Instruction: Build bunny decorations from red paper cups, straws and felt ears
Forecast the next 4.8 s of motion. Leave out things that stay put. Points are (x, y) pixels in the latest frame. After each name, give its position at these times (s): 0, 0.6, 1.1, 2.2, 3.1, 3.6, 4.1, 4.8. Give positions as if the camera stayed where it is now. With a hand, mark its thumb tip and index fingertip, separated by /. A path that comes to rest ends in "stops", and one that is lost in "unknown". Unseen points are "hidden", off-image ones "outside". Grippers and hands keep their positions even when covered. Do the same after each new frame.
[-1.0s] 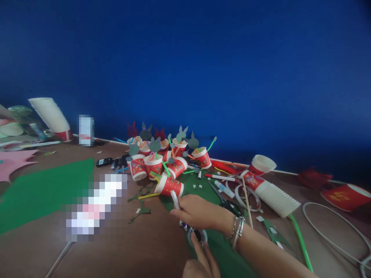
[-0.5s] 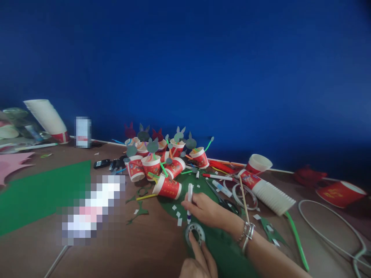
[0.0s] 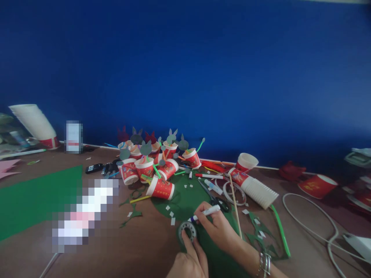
white marker with purple tip: (205, 213) (219, 240) (222, 255) outside (172, 277) outside outside (225, 244)
right hand: (197, 210)/(198, 221) (207, 231)/(207, 239) (210, 244)/(209, 251) outside/(170, 277) (180, 271)/(171, 257) outside/(177, 264) outside/(195, 277) (215, 250)/(207, 252)

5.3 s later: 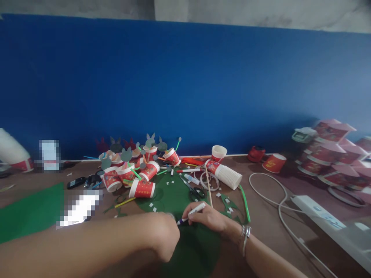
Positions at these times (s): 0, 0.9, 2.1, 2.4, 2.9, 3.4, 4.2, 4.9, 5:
white marker with purple tip: (192, 213) (190, 197) (189, 197) (189, 196) (188, 196) (188, 196) (203, 215) (193, 204) (193, 204)
gray perforated ring: hidden (169, 221) (172, 237) (173, 243) stops
left hand: (166, 256)/(164, 253) (167, 237)/(170, 214) (174, 259)/(170, 229) (171, 269)/(176, 233) (170, 266)/(169, 233) (169, 268)/(171, 231) (173, 265)/(171, 234) (171, 267)/(172, 237) (170, 261)/(171, 234)
right hand: (188, 218)/(183, 221) (188, 196)/(185, 197) (187, 195)/(183, 196) (186, 194)/(183, 196) (186, 194)/(183, 197) (187, 193)/(183, 197) (197, 210)/(199, 219) (192, 199)/(195, 205) (191, 199)/(194, 205)

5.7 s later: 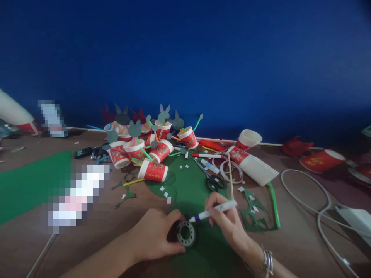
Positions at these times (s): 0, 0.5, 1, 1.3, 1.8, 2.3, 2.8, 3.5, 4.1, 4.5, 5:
white marker with purple tip: (212, 212) (205, 233) (202, 233) (201, 224) (184, 221) (178, 255) (200, 260) (209, 205) stops
gray perforated ring: (185, 233) (185, 232) (185, 233) (186, 234) (184, 236) (175, 229) (185, 231) (185, 234) (190, 239) (195, 230) (195, 229)
left hand: (184, 252)/(184, 225) (184, 252)/(183, 226) (184, 252)/(181, 225) (183, 253)/(183, 224) (183, 252)/(183, 218) (179, 244)/(184, 222) (185, 254)/(185, 223) (183, 256)/(185, 225) (190, 262)/(186, 229) (198, 249)/(193, 221) (196, 248)/(190, 220)
right hand: (207, 207)/(209, 215) (199, 232)/(199, 236) (196, 233)/(195, 239) (194, 223)/(197, 232) (184, 225)/(183, 231) (177, 254)/(176, 244) (196, 252)/(189, 257) (209, 200)/(208, 207) (212, 199)/(211, 206) stops

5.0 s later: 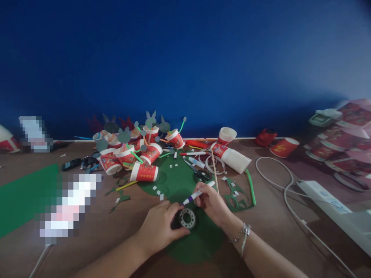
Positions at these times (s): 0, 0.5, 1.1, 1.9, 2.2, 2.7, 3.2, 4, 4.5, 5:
white marker with purple tip: (198, 193) (199, 193) (198, 193) (199, 193) (199, 193) (196, 228) (192, 194) (181, 164) (178, 147) (191, 163)
gray perforated ring: (187, 219) (187, 218) (187, 233) (178, 238) (178, 238) (178, 237) (178, 235) (181, 223) (182, 209) (176, 197)
dark green rounded felt sheet: (187, 206) (187, 206) (187, 206) (187, 206) (187, 206) (187, 206) (187, 206) (187, 206) (186, 189) (186, 185)
left hand: (189, 234)/(183, 212) (189, 233)/(183, 209) (186, 254)/(185, 224) (173, 254)/(181, 229) (173, 253)/(180, 229) (172, 256)/(180, 228) (173, 255)/(180, 227) (179, 241)/(182, 216) (178, 221)/(184, 202) (173, 208)/(177, 191)
right hand: (198, 189)/(198, 195) (199, 190)/(198, 195) (199, 189)/(199, 195) (199, 190)/(198, 195) (198, 189)/(199, 195) (190, 230)/(190, 236) (184, 193)/(179, 188) (179, 169)/(177, 166) (172, 150)/(173, 150) (184, 160)/(182, 164)

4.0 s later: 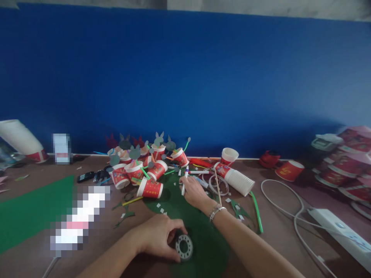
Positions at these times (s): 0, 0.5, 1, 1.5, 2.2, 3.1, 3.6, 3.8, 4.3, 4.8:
white marker with purple tip: (185, 182) (182, 166) (194, 182) (195, 194) (192, 193) (196, 195) (192, 221) (190, 219) (189, 218) (180, 209)
gray perforated ring: (184, 246) (185, 231) (179, 217) (175, 223) stops
dark green rounded felt sheet: (192, 220) (188, 208) (189, 205) (186, 206) stops
left hand: (181, 267)/(185, 239) (180, 244)/(187, 224) (175, 229)/(180, 211) (170, 234)/(176, 218) (171, 236)/(177, 219) (172, 234)/(176, 217) (172, 234)/(176, 218) (172, 234)/(176, 218) (173, 233)/(174, 219) (171, 235)/(177, 214)
right hand: (183, 188)/(181, 185) (177, 168)/(178, 168) (188, 179)/(186, 183) (189, 187)/(182, 193) (193, 186)/(184, 187) (190, 192)/(192, 197) (184, 211)/(190, 224) (181, 210)/(190, 222) (179, 210)/(188, 221) (174, 204)/(180, 212)

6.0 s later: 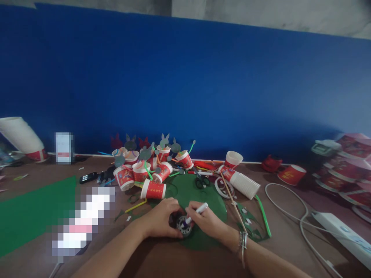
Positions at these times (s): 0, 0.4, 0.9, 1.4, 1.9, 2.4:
white marker with purple tip: (196, 214) (198, 200) (205, 198) (200, 194) (199, 210) (198, 212)
gray perforated ring: (184, 225) (184, 226) (181, 202) (180, 199) stops
left hand: (182, 242)/(182, 219) (181, 241)/(184, 219) (178, 209)/(181, 193) (176, 207)/(183, 198) stops
right hand: (186, 209)/(191, 219) (194, 192)/(195, 203) (202, 188)/(201, 199) (197, 184)/(195, 194) (189, 208)/(195, 213) (188, 209)/(194, 213)

